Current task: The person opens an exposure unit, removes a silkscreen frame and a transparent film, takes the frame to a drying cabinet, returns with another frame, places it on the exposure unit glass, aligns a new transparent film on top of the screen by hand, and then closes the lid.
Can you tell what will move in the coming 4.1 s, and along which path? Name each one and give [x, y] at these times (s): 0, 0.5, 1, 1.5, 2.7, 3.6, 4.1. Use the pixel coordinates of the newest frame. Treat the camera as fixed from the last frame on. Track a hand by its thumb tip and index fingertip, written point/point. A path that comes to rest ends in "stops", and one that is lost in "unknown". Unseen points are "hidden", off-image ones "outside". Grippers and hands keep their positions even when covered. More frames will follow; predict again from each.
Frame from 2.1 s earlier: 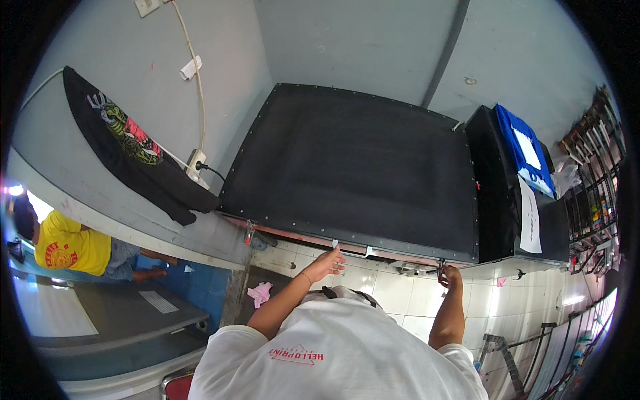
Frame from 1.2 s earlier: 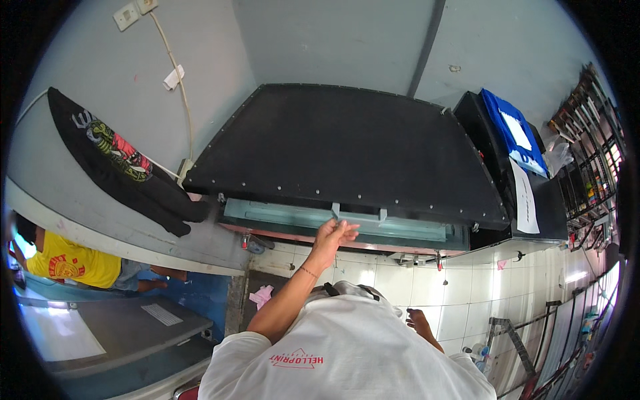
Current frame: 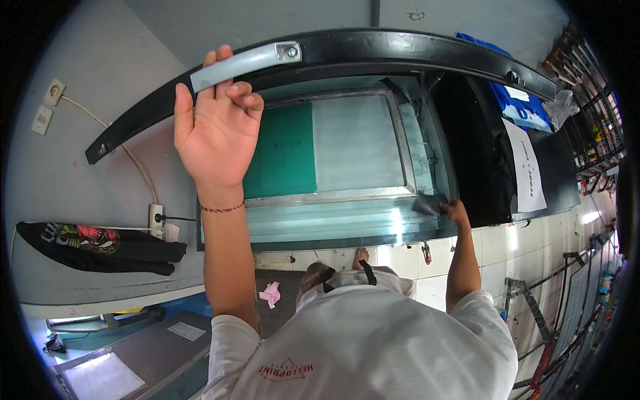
black exposure unit lid: [320, 55] [288, 48] [301, 48] stops
black corner pad: hidden hidden [230, 214] [232, 222] hidden [217, 221] hidden
black corner pad: [428, 205] [443, 211] [446, 213] [450, 217] hidden hidden hidden
black corner pad: [395, 90] [395, 90] [395, 90] [395, 90] [395, 90] [415, 103] [401, 98]
left hand: [181, 89]/[219, 51] [165, 33]/outside [246, 205]/[242, 206] [226, 232]/[228, 237] [212, 170]/[212, 168] [216, 227]/[218, 232] [234, 170]/[229, 171]
right hand: [440, 204]/[445, 205] [455, 205]/[463, 205] [451, 204]/[461, 203] [456, 202]/[464, 204] [420, 133]/[422, 135] [424, 122]/[433, 124] [405, 144]/[408, 144]

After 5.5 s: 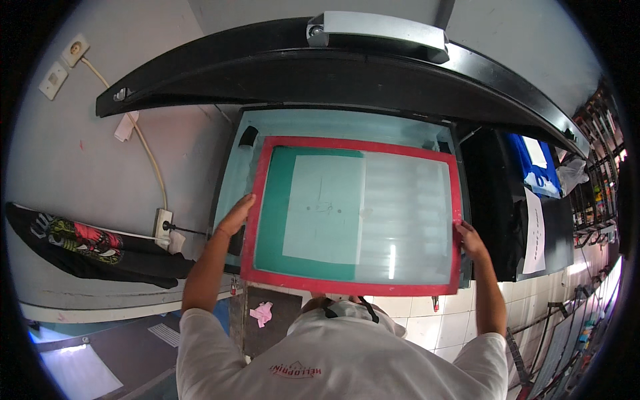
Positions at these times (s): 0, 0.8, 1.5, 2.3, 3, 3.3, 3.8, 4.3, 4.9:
translucent film sheet with line drawing: [324, 208] [324, 208] [324, 208] [329, 200] [325, 193] [337, 195] [394, 226] [390, 201] [405, 206]
left hand: [254, 192]/[259, 195] [267, 186]/[265, 187] [323, 270]/[321, 261] [324, 272]/[322, 260] [328, 271]/[324, 258] [310, 248]/[316, 246] [347, 216]/[349, 214] [398, 218]/[399, 212] [422, 211]/[423, 204]
right hand: [459, 224]/[456, 219] [446, 210]/[447, 209] [351, 175]/[360, 171] [358, 198]/[360, 196] [347, 182]/[351, 181] [367, 190]/[369, 190] [460, 245]/[460, 243] [470, 239]/[471, 238] [468, 237]/[470, 237]

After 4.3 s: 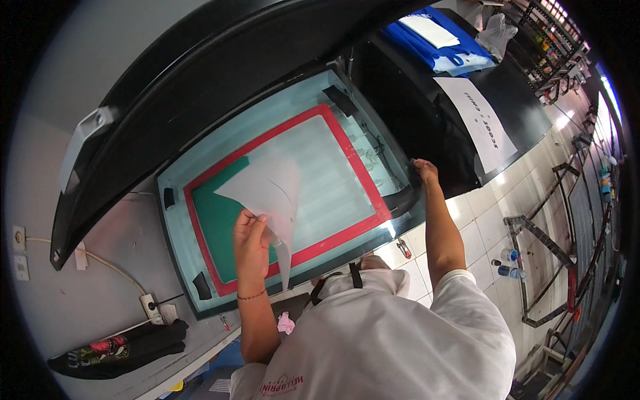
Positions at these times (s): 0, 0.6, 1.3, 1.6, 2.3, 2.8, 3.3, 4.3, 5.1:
red silkscreen frame with green patch: [288, 195] [288, 195] [288, 195] [288, 195] [288, 195] [288, 195] [288, 195] [288, 195] [278, 203]
translucent film sheet with line drawing: [268, 195] [288, 187] [287, 196] [257, 186] [277, 193] [267, 193] [289, 192] [530, 110] [552, 148]
small piece of clear tape: hidden hidden hidden [279, 209] [346, 181] [411, 165] [412, 166] [424, 171] hidden
left hand: [262, 217]/[261, 210] [274, 199]/[274, 190] [271, 192]/[271, 187] [279, 189]/[276, 193] [288, 200]/[288, 194] [275, 214]/[273, 198] [292, 215]/[291, 196] [339, 197]/[339, 191] [204, 259]/[202, 260]
right hand: [414, 161]/[415, 160] [411, 161]/[414, 159] [411, 157]/[424, 152] [309, 215]/[306, 194] [361, 173]/[356, 178] [422, 174]/[425, 173] [418, 182]/[421, 177] [526, 134]/[524, 133] [443, 124]/[441, 120]

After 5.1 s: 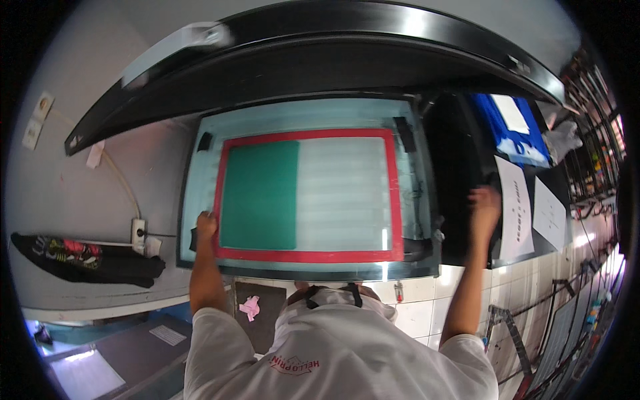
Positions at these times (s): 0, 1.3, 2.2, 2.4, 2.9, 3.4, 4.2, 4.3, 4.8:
red silkscreen frame with green patch: [305, 195] [219, 314] [207, 307] [205, 305] [210, 302] stops
left hand: [215, 211]/[213, 211] [263, 371]/[272, 370] [288, 388]/[293, 385] [281, 386]/[287, 384] [247, 344]/[250, 346] [288, 302]/[291, 300] [329, 369]/[329, 370] [317, 369]/[322, 368] outside
right hand: [489, 202]/[489, 198] [235, 315]/[239, 306] [198, 305]/[201, 296] [200, 303]/[199, 294] [347, 311]/[356, 304] [395, 334]/[395, 328] [354, 295]/[356, 293] [353, 304]/[355, 301] [344, 336]/[347, 333]

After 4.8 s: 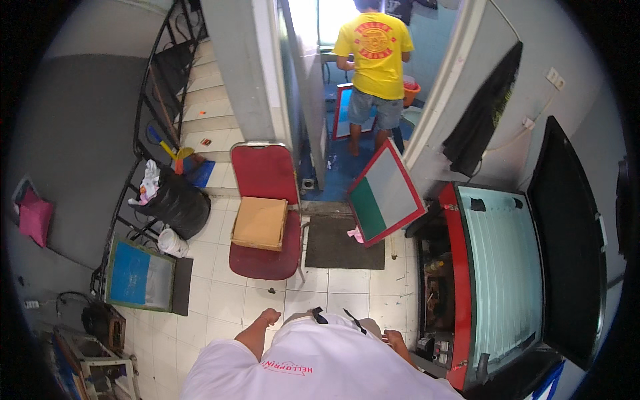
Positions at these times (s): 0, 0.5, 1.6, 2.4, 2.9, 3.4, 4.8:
left hand: [280, 313]/[277, 321] [293, 320]/[291, 322] [285, 315]/[283, 317] [287, 316]/[286, 318] [290, 318]/[288, 320] [291, 315]/[288, 317] outside
right hand: [383, 331]/[382, 332] [384, 316]/[382, 317] [376, 339]/[375, 341] [381, 337]/[380, 339] [382, 347]/[381, 348] [381, 349]/[379, 351] outside

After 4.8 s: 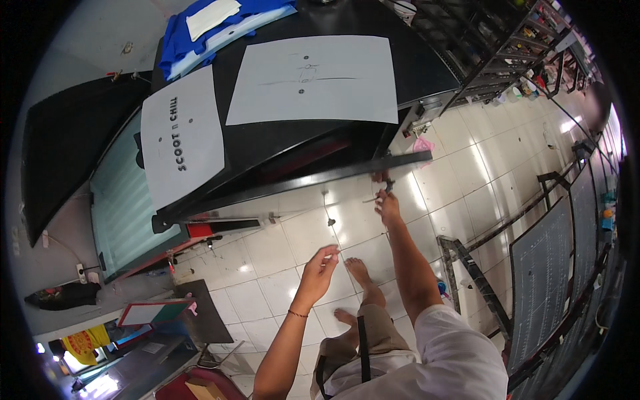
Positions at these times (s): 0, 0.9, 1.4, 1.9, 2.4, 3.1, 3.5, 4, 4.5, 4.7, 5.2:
red silkscreen frame with green patch: hidden [301, 148] [302, 142] [311, 176] [332, 228] [417, 321] [471, 307] [481, 295] [474, 300] [453, 310] [214, 380]
black cabinet door: [295, 188] [233, 288] [218, 277] [220, 287] [227, 324] [261, 294] [312, 243] [306, 181] [293, 173] stops
left hand: [334, 257]/[334, 248] [242, 367]/[225, 358] [198, 365]/[184, 361] [202, 353]/[193, 350] [201, 342]/[189, 333] [280, 319]/[254, 305] [335, 244]/[304, 230] [274, 153]/[273, 149] [275, 148]/[281, 140] [274, 173]/[283, 162] [243, 332]/[250, 328]
right hand: [380, 190]/[378, 193] [334, 199]/[335, 200] [318, 151]/[318, 153] [335, 217]/[333, 215] [357, 280]/[354, 278] [472, 303]/[476, 299] [501, 293]/[506, 288] [507, 288]/[513, 287] [503, 289]/[511, 291] [486, 301]/[498, 303] outside/[297, 399]

